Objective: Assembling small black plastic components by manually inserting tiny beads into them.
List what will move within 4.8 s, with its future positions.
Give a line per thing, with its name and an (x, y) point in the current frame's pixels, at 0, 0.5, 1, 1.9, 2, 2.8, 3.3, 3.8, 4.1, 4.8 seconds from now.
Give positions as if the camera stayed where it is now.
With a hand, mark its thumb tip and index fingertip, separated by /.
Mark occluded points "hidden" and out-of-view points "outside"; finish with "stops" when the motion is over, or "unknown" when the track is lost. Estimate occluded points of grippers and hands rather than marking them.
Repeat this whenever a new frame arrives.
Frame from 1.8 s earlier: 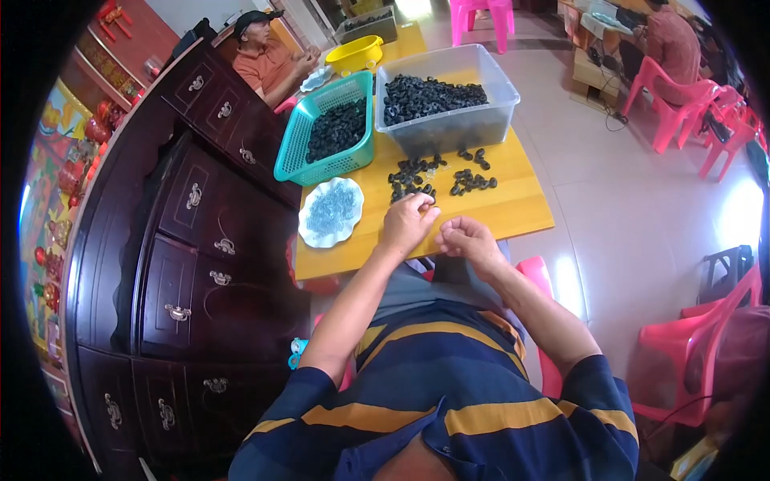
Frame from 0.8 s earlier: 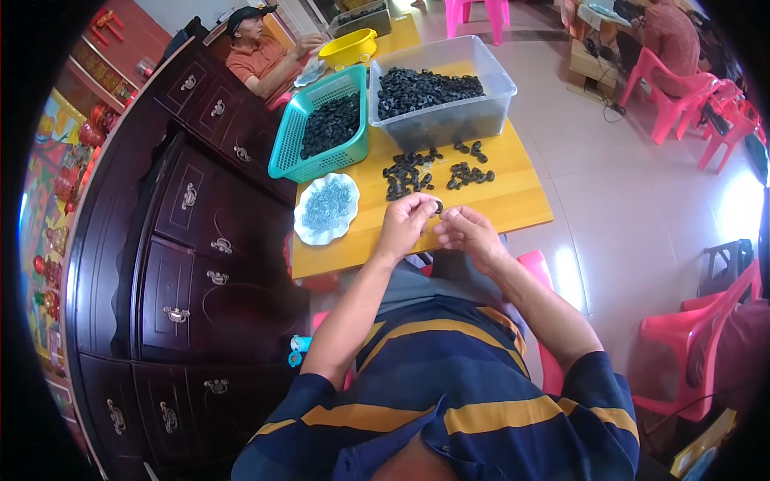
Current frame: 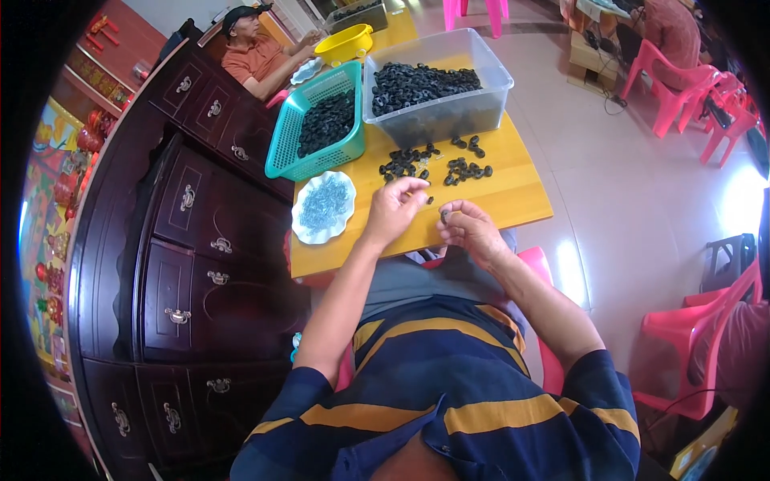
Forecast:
black plastic shell: (445, 216) (439, 219) (439, 215) (437, 218) (435, 221) (431, 228) (431, 233) (429, 229) (429, 227) (449, 206)
left hand: (425, 197)/(427, 191) (419, 173)/(422, 173) (416, 168)/(416, 168) (417, 218)/(421, 214) (419, 222)/(421, 213) (423, 230)/(420, 215) (419, 233)/(418, 223) (430, 236)/(426, 226) (428, 235)/(425, 225) (433, 200)/(430, 195)
right hand: (448, 214)/(444, 211) (445, 217)/(437, 215) (442, 215)/(435, 212) (440, 225)/(435, 216) (437, 229)/(432, 217) (433, 234)/(428, 223) (437, 235)/(427, 228) (437, 231)/(433, 223) (437, 232)/(433, 223) (455, 207)/(448, 200)

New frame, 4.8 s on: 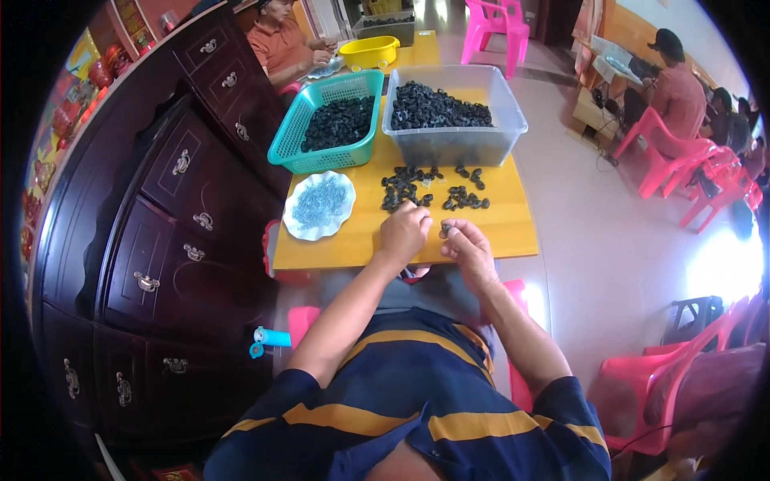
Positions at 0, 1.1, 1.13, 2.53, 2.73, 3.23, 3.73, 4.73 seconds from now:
black plastic shell: (445, 228) (439, 234) (439, 234) (430, 235) (440, 231) (433, 238) (433, 238) (415, 260)
small black plastic insert: (426, 216) (434, 231) (435, 232) hidden hidden hidden hidden hidden
left hand: (429, 220)/(427, 215) (429, 232)/(434, 227) (429, 232)/(433, 228) (428, 236)/(434, 219) (434, 250)/(435, 217) (433, 244)/(436, 225) (434, 245)/(435, 227) (412, 252)/(414, 251)
right hand: (452, 230)/(445, 223) (444, 235)/(441, 231) (444, 235)/(440, 231) (437, 238)/(434, 240) (447, 233)/(442, 234) (444, 236)/(440, 238) (445, 235)/(438, 237) (423, 258)/(420, 254)

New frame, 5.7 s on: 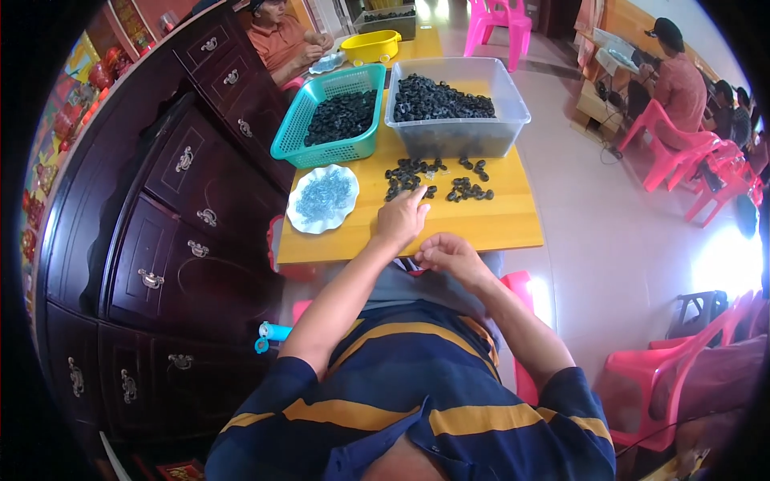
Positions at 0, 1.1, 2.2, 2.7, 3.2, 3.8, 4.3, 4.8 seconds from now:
left hand: (426, 206)/(425, 188) (428, 204)/(425, 199) (429, 200)/(430, 194) (427, 201)/(425, 199) (426, 199)/(425, 198) (430, 204)/(431, 199) (431, 207)/(433, 204) (438, 211)/(439, 198)
right hand: (426, 251)/(422, 250) (454, 165)/(454, 165) (436, 199)/(441, 199) (469, 178)/(465, 172) (462, 172)/(465, 169) (449, 210)/(448, 204) (442, 214)/(443, 208) (444, 206)/(443, 206)

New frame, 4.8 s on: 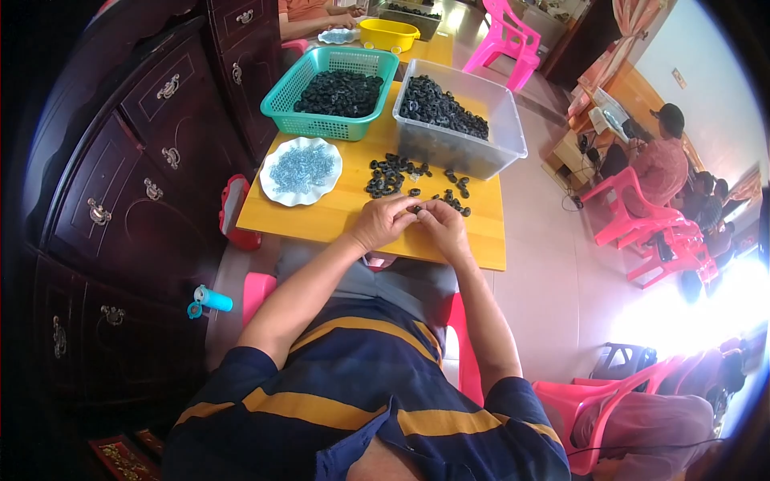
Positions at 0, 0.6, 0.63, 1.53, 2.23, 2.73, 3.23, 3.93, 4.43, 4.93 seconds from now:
black plastic shell: (415, 209) (401, 202) (402, 202) (408, 205) (411, 205) (410, 207) (410, 214) stops
left hand: (415, 215)/(419, 202) (400, 205)/(398, 201) (401, 206)/(399, 201) (406, 210)/(407, 204) (406, 206)/(408, 202) (406, 207)/(409, 203) (405, 211)/(407, 209) (405, 209)/(408, 208) (405, 215)/(407, 216) (406, 215)/(410, 210)
right hand: (421, 211)/(418, 211) (455, 205)/(453, 205) (454, 205)/(453, 204) (442, 212)/(448, 208) (421, 206)/(421, 203) (420, 209)/(420, 207) (417, 216)/(419, 213) (414, 216)/(417, 216) (411, 221)/(412, 221) (410, 219)/(409, 221)

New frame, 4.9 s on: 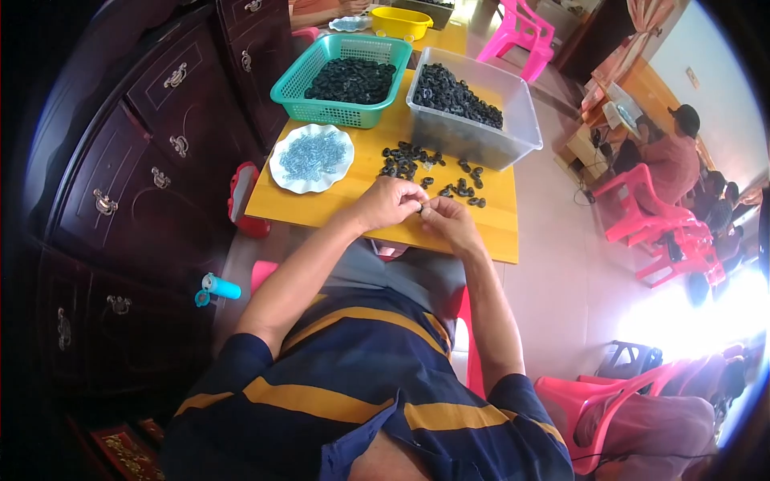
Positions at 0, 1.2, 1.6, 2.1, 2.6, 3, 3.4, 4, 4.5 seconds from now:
left hand: (419, 204)/(424, 199) (432, 211)/(433, 194) (429, 210)/(431, 194) (426, 207)/(429, 193) (421, 206)/(424, 192) (377, 191)/(382, 186) (389, 159)/(393, 147) (397, 196)/(400, 192) (399, 196)/(403, 192)
right hand: (423, 209)/(422, 210) (437, 198)/(425, 200) (433, 199)/(424, 201) (432, 201)/(419, 199) (428, 202)/(416, 200) (435, 195)/(424, 195) (434, 195)/(424, 195) (471, 187)/(467, 183) (438, 164)/(436, 161)

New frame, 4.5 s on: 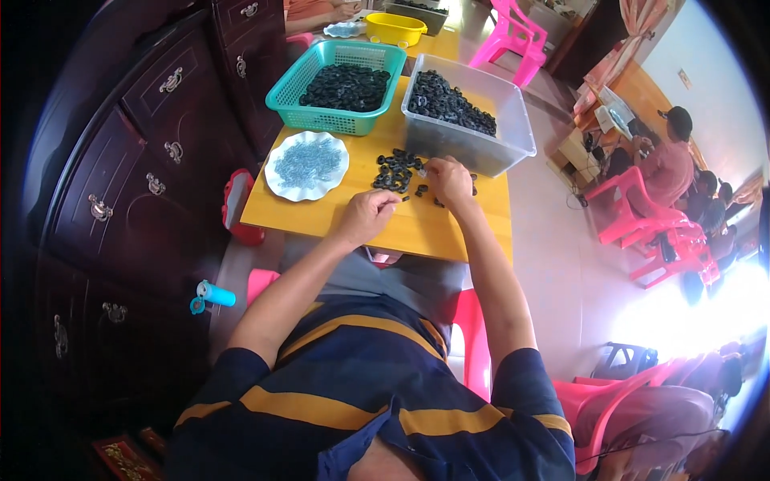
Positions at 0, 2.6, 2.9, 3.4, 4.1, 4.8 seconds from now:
right hand: (430, 171)/(428, 168) (402, 213)/(407, 205) (400, 213)/(402, 208) (399, 211)/(400, 205) (404, 209)/(402, 202) (405, 212)/(406, 202)

